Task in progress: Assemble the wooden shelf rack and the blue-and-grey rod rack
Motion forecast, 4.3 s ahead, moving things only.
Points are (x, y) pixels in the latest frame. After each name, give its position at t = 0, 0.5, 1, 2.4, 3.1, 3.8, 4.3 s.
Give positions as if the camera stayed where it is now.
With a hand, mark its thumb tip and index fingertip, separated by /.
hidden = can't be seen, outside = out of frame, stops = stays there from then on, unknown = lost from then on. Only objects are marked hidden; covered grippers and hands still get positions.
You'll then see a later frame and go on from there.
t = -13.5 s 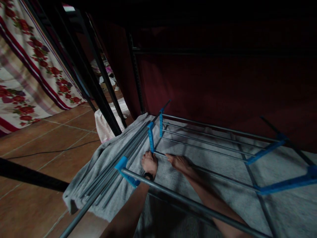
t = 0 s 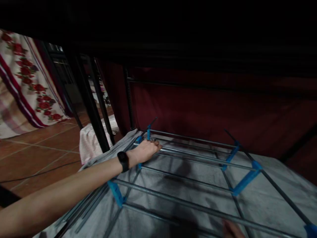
blue-and-grey rod rack: (186, 178) (183, 179) (184, 177) (181, 172) (183, 173) stops
left hand: (154, 149)/(159, 152) (143, 150)/(152, 137) (141, 150)/(144, 133) (140, 147)/(143, 140) (143, 146)/(144, 140) (143, 149)/(146, 143) (143, 149)/(146, 143)

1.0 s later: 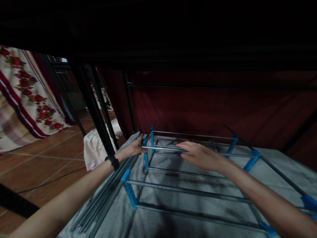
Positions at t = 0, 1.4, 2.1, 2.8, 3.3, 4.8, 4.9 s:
grey metal rod: (196, 152) (200, 151) (201, 154) (203, 153) (203, 153) (196, 148) (196, 148)
left hand: (148, 151)/(148, 134) (147, 148)/(148, 142) (149, 147)/(149, 142) (149, 150)/(151, 144) (149, 150)/(151, 144) (158, 131)/(155, 127) (167, 131)/(166, 126)
right hand: (183, 156)/(175, 147) (150, 142)/(148, 143) (150, 146)/(147, 145) (149, 147)/(151, 148) (149, 147)/(150, 148) (251, 136)/(247, 134) (247, 138)/(244, 137)

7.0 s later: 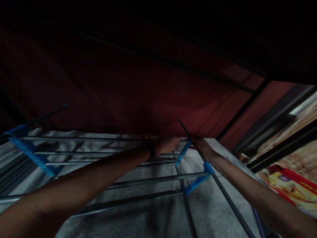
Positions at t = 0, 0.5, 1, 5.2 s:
left hand: (179, 143)/(181, 145) (179, 143)/(179, 147) (179, 144)/(176, 147) (179, 153)/(179, 152)
right hand: (189, 137)/(186, 136) (188, 137)/(185, 137) (187, 136)/(184, 137) (180, 153)/(177, 152)

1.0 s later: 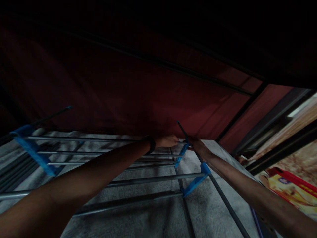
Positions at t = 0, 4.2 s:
left hand: (179, 145)/(175, 148) (178, 154)/(178, 153)
right hand: (186, 138)/(183, 139) (179, 155)/(177, 154)

